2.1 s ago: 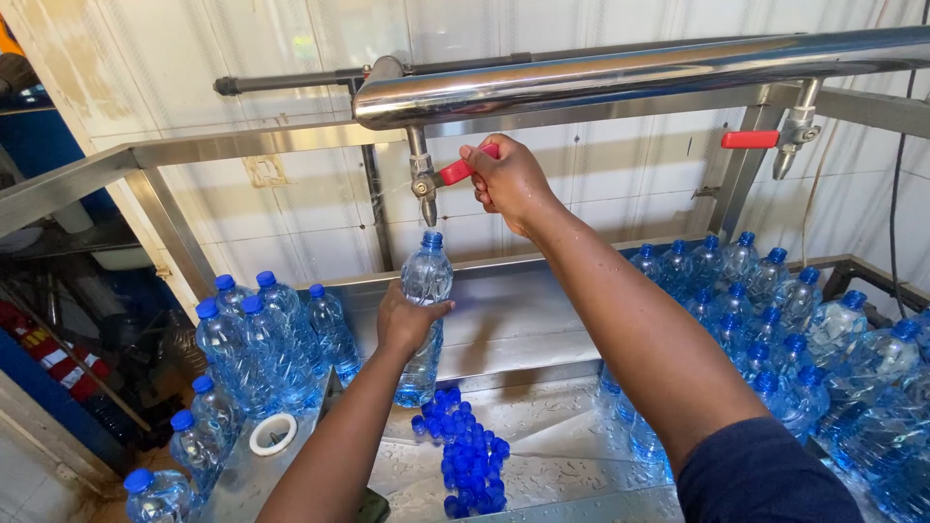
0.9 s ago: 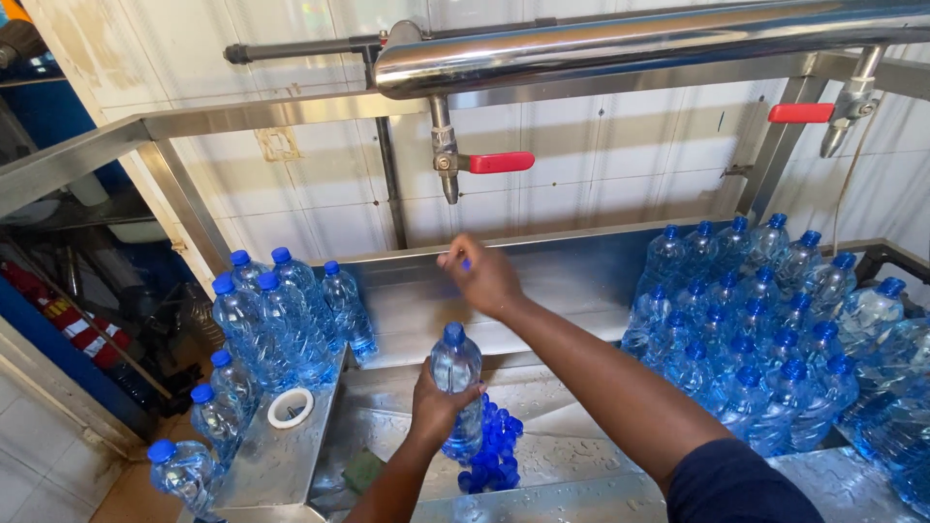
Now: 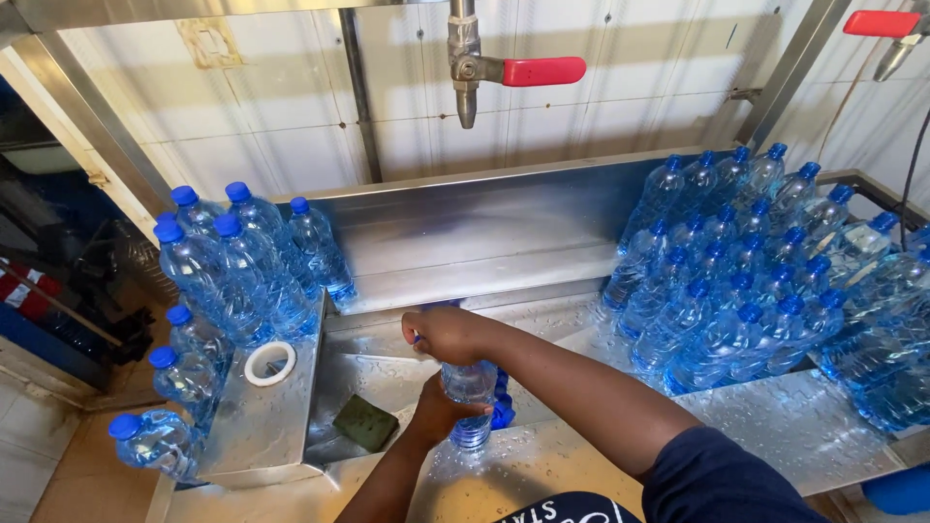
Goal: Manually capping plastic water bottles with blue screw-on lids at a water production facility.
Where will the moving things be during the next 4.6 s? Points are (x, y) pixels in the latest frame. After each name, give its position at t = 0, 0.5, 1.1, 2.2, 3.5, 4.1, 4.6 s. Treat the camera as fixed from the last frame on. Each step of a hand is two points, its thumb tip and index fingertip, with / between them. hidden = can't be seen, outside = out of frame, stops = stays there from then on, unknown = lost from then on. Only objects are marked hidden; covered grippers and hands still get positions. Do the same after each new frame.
plastic water bottle: (468, 392) (466, 398) (472, 399) (463, 409) (251, 389) (201, 367) hidden
left hand: (492, 408)/(480, 370) (492, 405)/(469, 363) (494, 403)/(472, 367) (444, 406)/(440, 379) (307, 424)/(244, 408) (271, 391)/(187, 407) unknown
right hand: (419, 349)/(414, 346) (425, 342)/(431, 337) (441, 360)/(447, 348) (446, 367)/(429, 365) (219, 329)/(261, 334) (459, 423)/(461, 414) (530, 355)/(543, 347)

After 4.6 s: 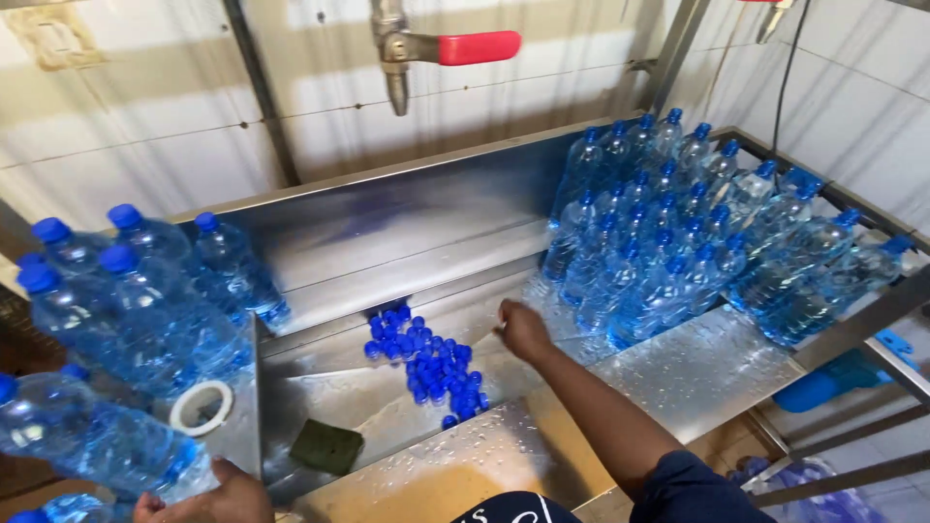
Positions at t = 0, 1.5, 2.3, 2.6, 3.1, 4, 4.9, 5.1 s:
plastic water bottle: hidden (499, 323) (379, 404) (312, 410) (192, 406) (197, 400) stops
right hand: (492, 331)/(504, 321) (544, 242)/(529, 255) (434, 316)/(449, 331) (350, 287)/(372, 307) (215, 365)/(210, 328) (453, 396)/(438, 385) (507, 347)/(502, 337) (576, 267)/(575, 276)

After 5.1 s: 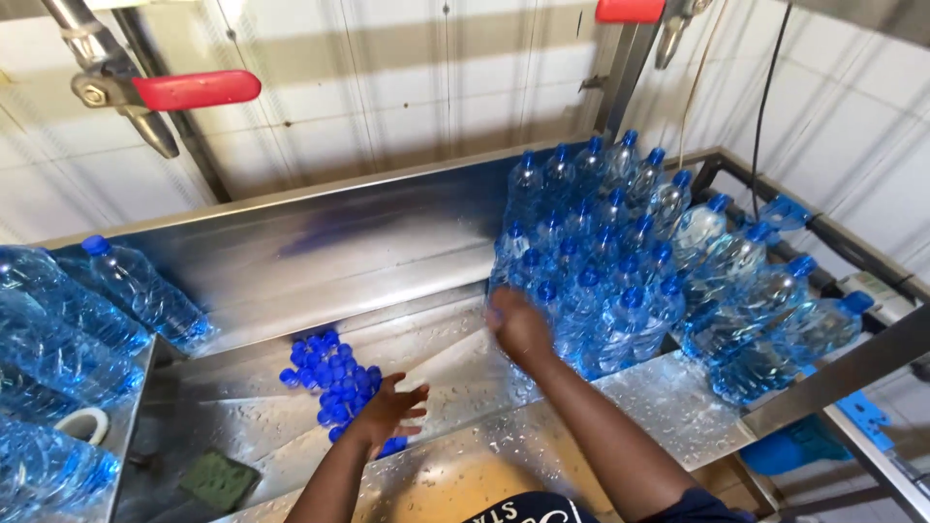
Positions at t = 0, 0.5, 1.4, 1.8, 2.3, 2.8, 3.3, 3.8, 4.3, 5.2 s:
plastic water bottle: hidden (534, 330) (339, 417) (282, 409) (263, 474) (7, 520) (2, 504) outside stops
left hand: (426, 386)/(406, 373) (419, 391)/(419, 387) (265, 440)/(299, 434) (198, 461)/(217, 445) outside (117, 512)/(26, 522) outside outside (355, 437)/(352, 438) (392, 430)/(385, 426)
right hand: (491, 308)/(492, 318) (529, 285)/(531, 271) (412, 335)/(392, 341) (343, 319)/(341, 321) (329, 348)/(341, 375) outside (245, 380)/(269, 389) (420, 429)/(430, 405) (444, 367)/(442, 370) (509, 266)/(508, 262)

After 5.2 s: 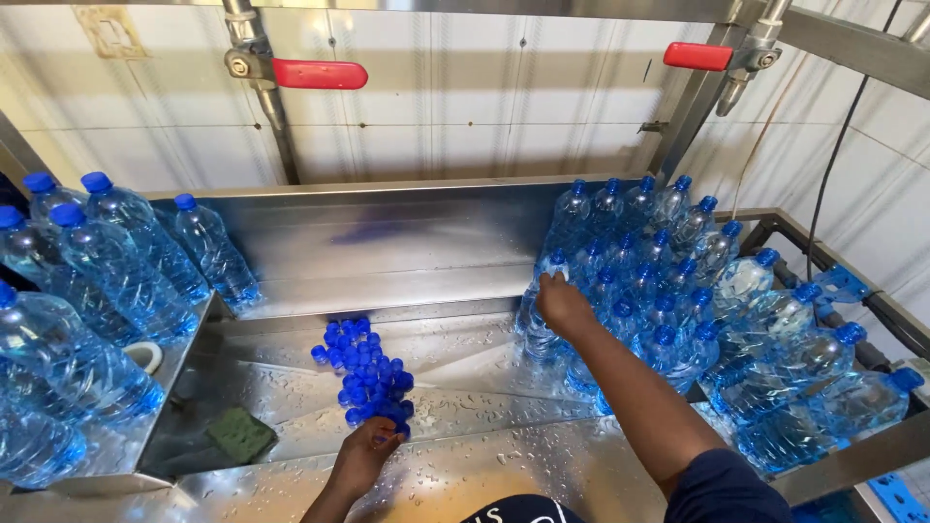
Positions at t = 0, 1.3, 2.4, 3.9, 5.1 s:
plastic water bottle: (541, 317) (258, 422) (156, 423) (28, 436) (28, 436)
blue bottle cap: hidden hidden hidden (425, 434) (420, 337)
left hand: (403, 432)/(396, 427) (193, 449)/(209, 440) (199, 483)/(109, 460) (365, 435)/(355, 415) (428, 424)/(387, 358)
right hand: (543, 293)/(543, 289) (345, 340)/(346, 333) (231, 322)/(270, 347) (417, 443)/(432, 424) (405, 349)/(415, 349)

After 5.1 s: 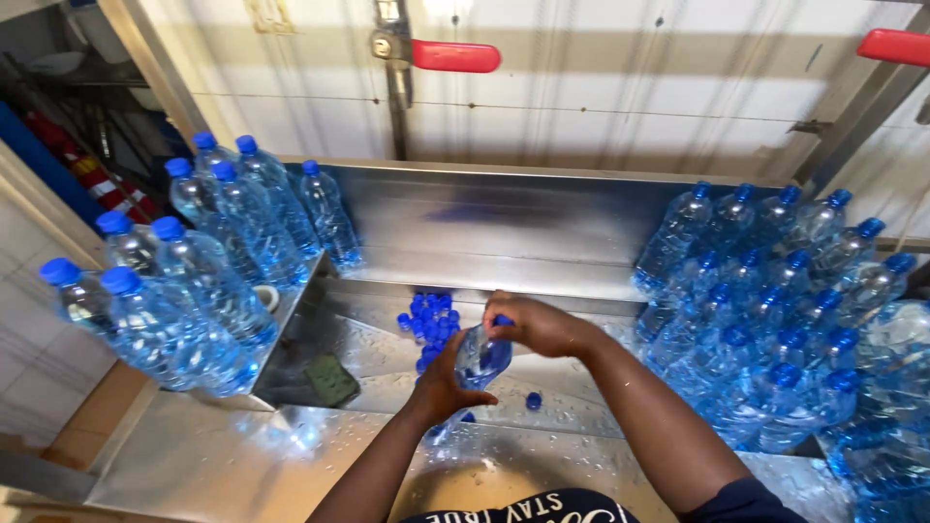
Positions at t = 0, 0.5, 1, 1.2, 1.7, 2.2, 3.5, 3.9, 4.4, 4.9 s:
plastic water bottle: (472, 370) (425, 400) (423, 398) (425, 395) (437, 404) (478, 383) (384, 402) (161, 463) (99, 407) hidden
blue bottle cap: (501, 321) hidden hidden hidden hidden (560, 371) (379, 376) (97, 438) (27, 371) hidden
left hand: (496, 406)/(466, 335) (461, 404)/(434, 357) (454, 406)/(425, 356) (463, 403)/(435, 352) (470, 408)/(443, 354) (427, 386)/(412, 369) (427, 421)/(383, 379) (231, 444)/(176, 456) (181, 404)/(104, 406) (212, 406)/(216, 387)
right hand: (486, 329)/(495, 331) (392, 355)/(402, 359) (384, 339)/(394, 343) (406, 345)/(413, 345) (437, 356)/(431, 347) (552, 329)/(546, 347) (385, 374)/(389, 367) (453, 418)/(456, 407) (461, 408)/(462, 402) (505, 386)/(516, 380)

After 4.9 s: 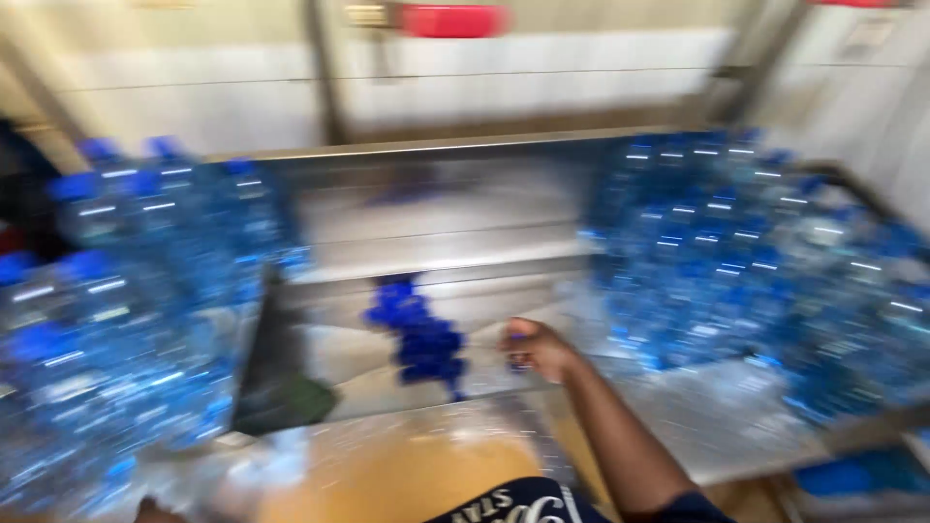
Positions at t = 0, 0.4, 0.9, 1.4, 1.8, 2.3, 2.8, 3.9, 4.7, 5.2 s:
plastic water bottle: hidden (703, 328) (734, 318) (602, 335) (522, 357) (468, 366) (475, 368) (476, 369) stops
blue bottle cap: (516, 343) (549, 326) (603, 298) (679, 258) (579, 272) (460, 332) (475, 324) (451, 291) hidden hidden
left hand: (190, 437)/(186, 415) (425, 366)/(412, 364) (514, 353)/(509, 355) (522, 354)/(561, 358) (464, 386)/(462, 380) (494, 349)/(436, 334) (499, 375)/(457, 330) (500, 382)/(449, 333) (507, 389)/(466, 337) (506, 389)/(468, 336)
right hand: (503, 344)/(513, 337) (704, 283)/(712, 279) (738, 281)/(742, 287) (671, 253)/(657, 258) (568, 272)/(564, 286) (452, 340)/(454, 327) (478, 339)/(459, 333) (451, 312)/(434, 303) (445, 336)/(426, 341) (434, 320)/(453, 318)

